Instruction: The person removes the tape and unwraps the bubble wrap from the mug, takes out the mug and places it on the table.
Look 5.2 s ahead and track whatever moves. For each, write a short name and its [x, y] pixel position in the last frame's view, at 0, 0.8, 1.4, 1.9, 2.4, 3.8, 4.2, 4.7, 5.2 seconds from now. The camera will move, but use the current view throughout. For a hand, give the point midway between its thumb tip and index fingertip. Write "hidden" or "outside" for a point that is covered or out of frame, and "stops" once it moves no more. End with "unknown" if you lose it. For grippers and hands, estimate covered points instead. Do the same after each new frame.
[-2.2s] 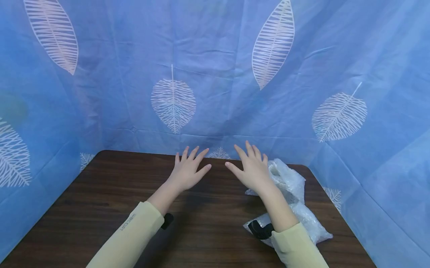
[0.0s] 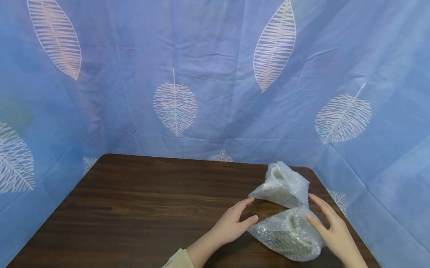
clear bubble wrap sheet: [290, 235] [290, 235] [296, 236] [297, 237] [298, 236] [291, 233] [287, 229] [280, 225] [267, 218]
cream ceramic mug: hidden hidden hidden hidden hidden [291, 231] [287, 227] [280, 223] [267, 216]
left hand: [261, 207] [274, 216] [283, 224] [285, 226] [287, 226] [283, 224] [280, 221] [272, 217] [259, 210]
right hand: [312, 202] [323, 218] [320, 223] [318, 224] [317, 224] [309, 222] [307, 219] [299, 216] [287, 210]

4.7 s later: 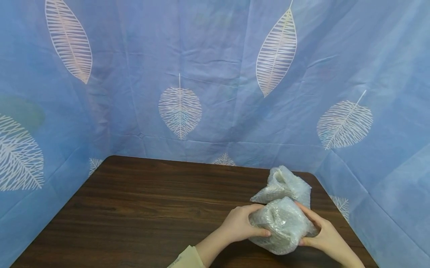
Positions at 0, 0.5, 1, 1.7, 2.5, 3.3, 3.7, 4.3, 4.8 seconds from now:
clear bubble wrap sheet: [282, 226] [268, 219] [256, 214] [238, 208] [223, 203] [216, 198] stops
cream ceramic mug: [282, 226] [268, 219] [256, 213] [238, 207] [223, 202] [216, 197] stops
left hand: [274, 220] [261, 213] [249, 208] [232, 203] [219, 199] [212, 194] [210, 193] stops
right hand: [301, 219] [289, 213] [276, 208] [257, 203] [241, 197] [232, 191] [230, 192] [231, 191] [233, 189]

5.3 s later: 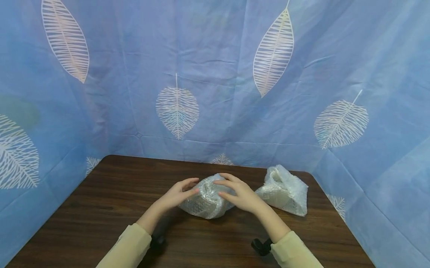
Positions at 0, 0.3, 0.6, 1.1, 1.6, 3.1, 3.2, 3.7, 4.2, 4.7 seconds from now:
right hand: [220, 188] [214, 192] [212, 193] [211, 196] [211, 196] [229, 180] [230, 181] [236, 187] [234, 194] [229, 197]

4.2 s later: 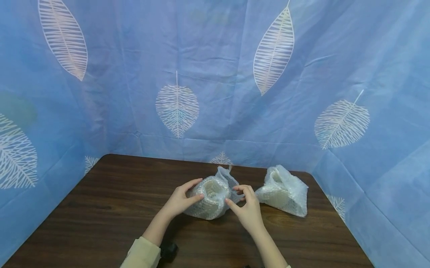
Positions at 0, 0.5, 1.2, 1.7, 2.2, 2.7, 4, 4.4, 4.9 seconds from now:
clear bubble wrap sheet: [212, 198] [211, 198] [209, 198] [209, 197] [208, 196] [207, 194] stops
left hand: [208, 187] [211, 188] [210, 191] [209, 187] [204, 182] [194, 174] [183, 175] [186, 177] [199, 184]
right hand: [233, 195] [228, 197] [225, 195] [225, 194] [225, 193] [225, 193] [225, 195] [224, 192] [222, 186]

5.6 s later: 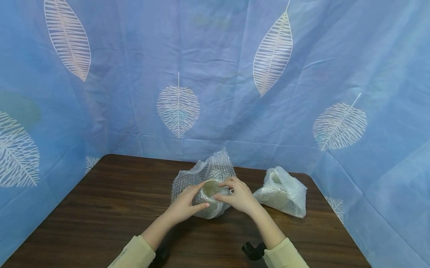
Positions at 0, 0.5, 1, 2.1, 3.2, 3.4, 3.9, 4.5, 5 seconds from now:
clear bubble wrap sheet: [206, 190] [206, 190] [207, 190] [210, 187] [212, 192] [211, 193] [212, 195] [214, 197] [215, 199]
right hand: [220, 192] [221, 196] [221, 196] [231, 197] [243, 188] [246, 180] [253, 179] [255, 187] [255, 198]

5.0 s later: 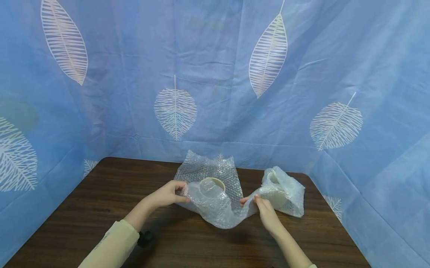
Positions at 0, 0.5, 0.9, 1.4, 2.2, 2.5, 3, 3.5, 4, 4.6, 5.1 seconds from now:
clear bubble wrap sheet: [212, 200] [210, 204] [208, 208] [208, 209] [209, 209] [209, 210] [210, 212] [210, 213] stops
left hand: [191, 199] [182, 210] [183, 213] [181, 215] [180, 208] [183, 200] [187, 208] [184, 214] [184, 219] [184, 223] unknown
right hand: [253, 198] [250, 206] [244, 216] [242, 216] stops

